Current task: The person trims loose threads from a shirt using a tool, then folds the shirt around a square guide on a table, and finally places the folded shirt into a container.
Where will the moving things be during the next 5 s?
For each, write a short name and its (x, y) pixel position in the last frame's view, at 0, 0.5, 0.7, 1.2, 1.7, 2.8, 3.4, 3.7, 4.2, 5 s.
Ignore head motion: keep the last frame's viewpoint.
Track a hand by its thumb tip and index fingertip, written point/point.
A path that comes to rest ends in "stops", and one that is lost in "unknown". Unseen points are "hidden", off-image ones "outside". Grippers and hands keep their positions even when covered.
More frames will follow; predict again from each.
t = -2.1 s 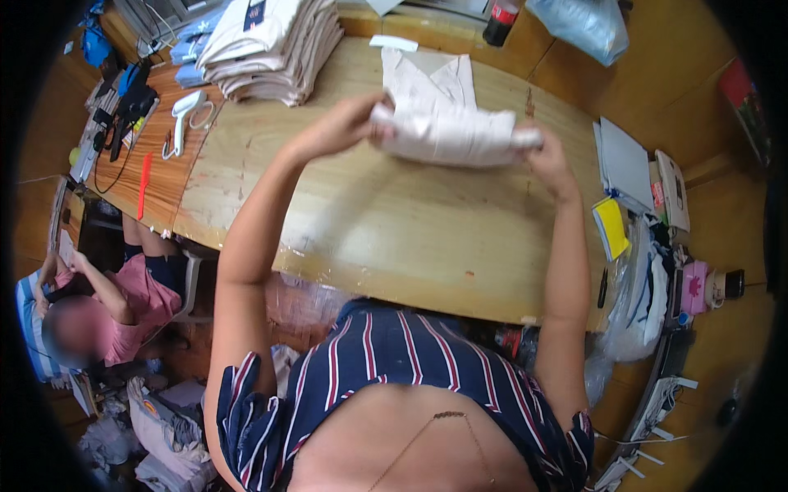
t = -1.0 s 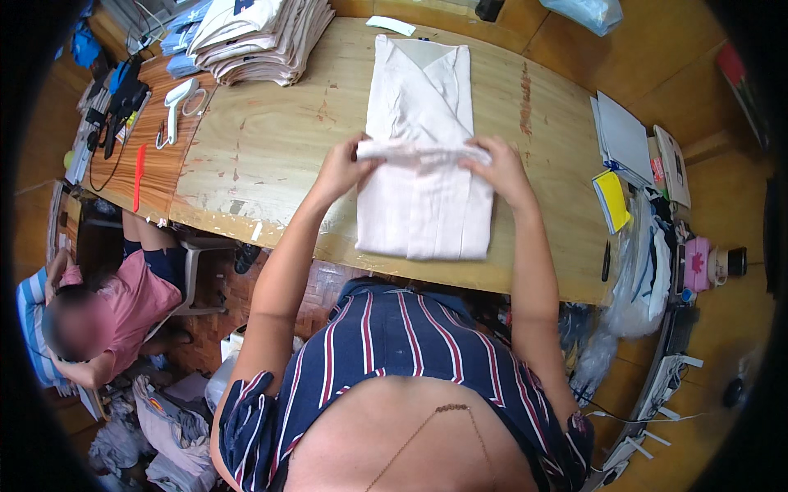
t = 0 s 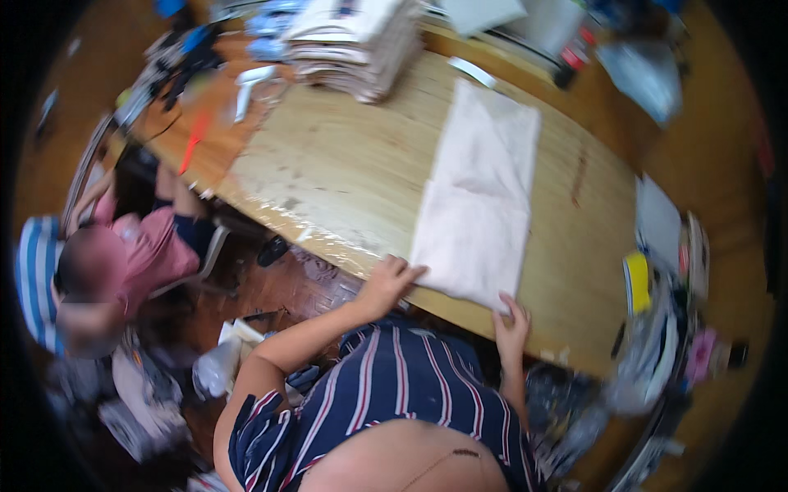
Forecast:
pale pink shirt with tags: (478, 197) (479, 199) (486, 197) (479, 279) (461, 273) (498, 253) stops
white paper sheet: (659, 221) (659, 221) (659, 221) (659, 221) (659, 221) (659, 221) (659, 221) (662, 228) (660, 226) (614, 222)
left hand: (407, 284)/(423, 267) (421, 277)/(430, 265) (426, 267)/(430, 256) (433, 226)/(433, 222) (425, 209)/(414, 203) (427, 294)/(433, 288) (457, 229)/(459, 182) (452, 230)/(462, 193) (492, 251)/(488, 217) (459, 237)/(456, 197)
right hand: (495, 314)/(503, 295) (501, 317)/(505, 294) (509, 312)/(512, 295) (557, 243)/(556, 238) (513, 220)/(521, 221) (528, 330)/(518, 323) (640, 248)/(643, 244) (641, 238)/(650, 245) (633, 241)/(641, 247) (606, 267)/(605, 267)

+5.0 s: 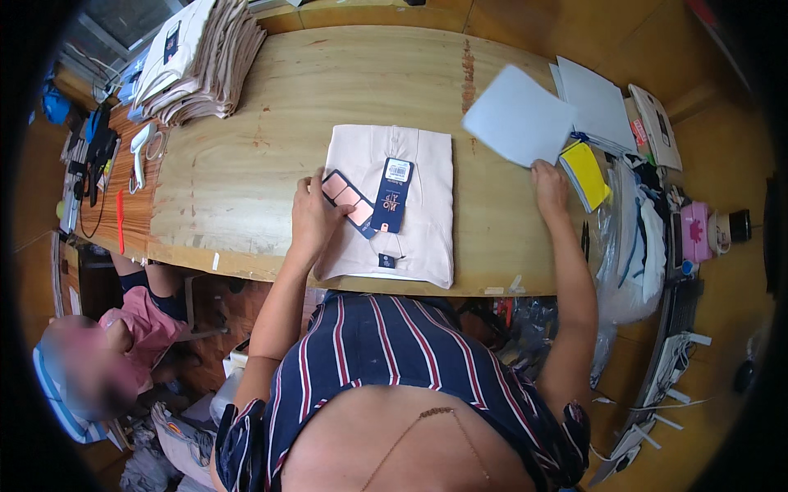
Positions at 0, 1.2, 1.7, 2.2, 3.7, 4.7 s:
pale pink shirt with tags: (392, 205) (387, 198) (511, 138) (366, 166) hidden (174, 174)
pale pink shirt with tags: hidden hidden hidden hidden (500, 434) (529, 449)
white paper sheet: (521, 117) (512, 142) (498, 192) hidden hidden hidden
left hand: (344, 205)/(322, 168) (338, 241)/(333, 238) (472, 159)/(450, 149) (315, 206)/(293, 190) (523, 336)/(547, 323) (432, 445)/(440, 440)
right hand: (538, 169)/(538, 168) (439, 233)/(438, 203) (539, 185)/(543, 178) (414, 206)/(429, 172) (427, 470)/(424, 465) (450, 476)/(466, 472)

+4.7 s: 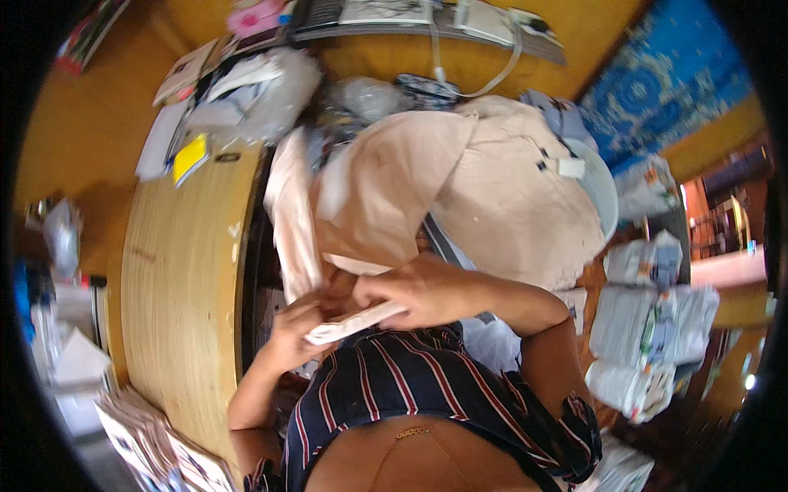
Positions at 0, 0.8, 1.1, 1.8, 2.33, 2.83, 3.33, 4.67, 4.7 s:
pale pink shirt with tags: (363, 203) (165, 426) (158, 306) (183, 326) (179, 316) (189, 312) (186, 315) (186, 304) (186, 303)
black thread snips: (227, 157) (227, 157) (227, 157) (227, 157) (227, 157) (246, 139) (175, 235) (188, 300) (189, 301)
left hand: (334, 334)/(318, 326) outside (116, 395)/(91, 388) (203, 382)/(195, 381) (189, 363)/(184, 356) (195, 346)/(193, 346) (192, 343)/(192, 343) (194, 321)/(192, 320) (194, 322)/(192, 320)
right hand: (386, 315)/(368, 297) outside (125, 124)/(121, 108) (177, 270)/(174, 271) (197, 199)/(192, 196) (260, 138)/(259, 129) (191, 221)/(187, 220) (201, 302)/(197, 294) (201, 302)/(197, 294)

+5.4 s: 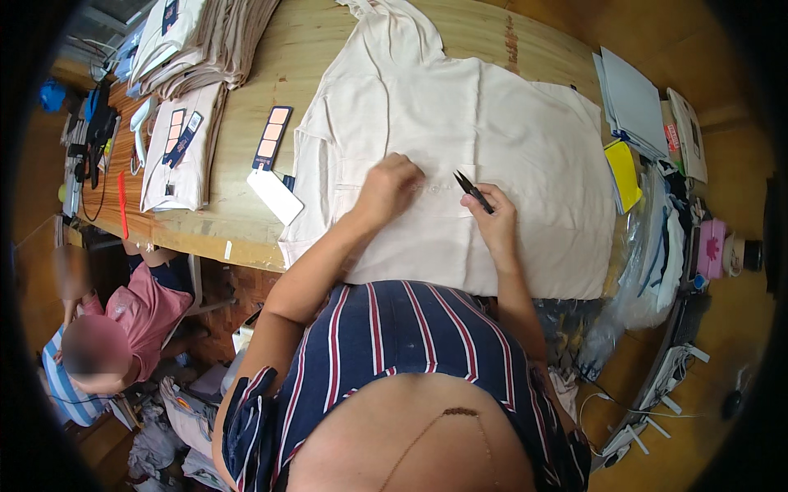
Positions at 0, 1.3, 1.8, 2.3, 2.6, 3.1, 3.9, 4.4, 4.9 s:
pale pink shirt with tags: (446, 170) (447, 176) (440, 182) (436, 177) (438, 175) (436, 170) (441, 169) (431, 173) (431, 176)
black thread snips: (474, 192) (434, 202) (444, 194) (380, 219) (372, 171) (364, 159) (394, 195) (447, 157) (407, 211)
left hand: (411, 183)/(415, 177) (413, 176)/(415, 173) (352, 239)/(348, 233) (347, 205)/(344, 200) (336, 191)/(335, 184) (367, 200)/(366, 197) (371, 163)/(370, 173) (288, 294)/(295, 290) (351, 183)/(352, 171)
right hand: (465, 196)/(472, 189) (432, 200)/(441, 189) (446, 186)/(452, 183) (388, 213)/(397, 196) (387, 171)/(395, 165) (376, 162)/(384, 152) (399, 196)/(412, 188) (447, 155)/(451, 151) (427, 197)/(422, 192)

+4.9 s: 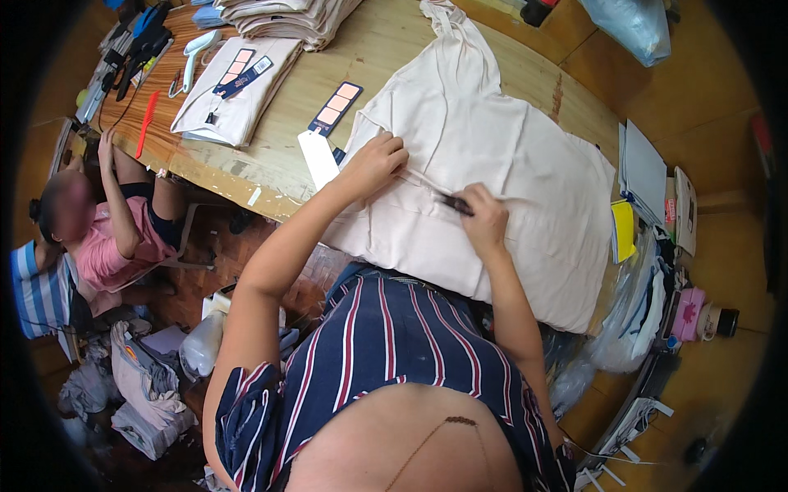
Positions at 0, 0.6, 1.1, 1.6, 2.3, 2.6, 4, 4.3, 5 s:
black thread snips: (454, 203) (430, 232) (429, 224) (412, 240) (408, 249) (408, 249) (489, 202) (581, 220) (612, 274)
left hand: (397, 171)/(401, 161) (403, 192)/(403, 181) (417, 163)/(413, 173) (397, 191)/(402, 187) (397, 176)/(404, 173) (400, 196)/(405, 194) (308, 287)/(303, 291) (301, 225)/(302, 203) (304, 129)/(296, 110)
right hand: (462, 202)/(460, 196) (434, 235)/(431, 224) (431, 229)/(434, 217) (429, 239)/(427, 228) (424, 245)/(422, 236) (424, 245)/(422, 238) (475, 205)/(484, 199) (571, 218)/(579, 220) (612, 272)/(621, 276)

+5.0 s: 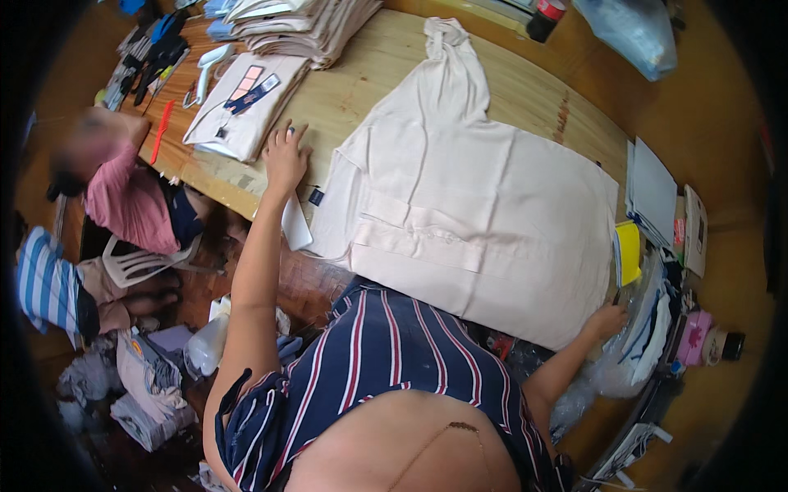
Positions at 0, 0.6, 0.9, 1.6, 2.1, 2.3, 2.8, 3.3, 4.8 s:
pale pink shirt with tags: (468, 209) (468, 209) (472, 212) (476, 208) (474, 210) (476, 212) (468, 221) (497, 196) (471, 207)
left hand: (311, 145)/(305, 126) (378, 165)/(373, 155) (374, 214)/(378, 203) (407, 208)/(410, 199) (386, 196)/(383, 186) (389, 193)/(382, 182) (375, 130)/(359, 111) (247, 25)/(266, 11) (344, 206)/(347, 184)
right hand: (616, 296)/(625, 301) (547, 201)/(548, 187) (405, 209)/(399, 198) (431, 212)/(434, 205) (439, 211)/(440, 203) (440, 211)/(440, 201) (553, 233)/(570, 219) (686, 263)/(691, 247) (586, 314)/(600, 297)

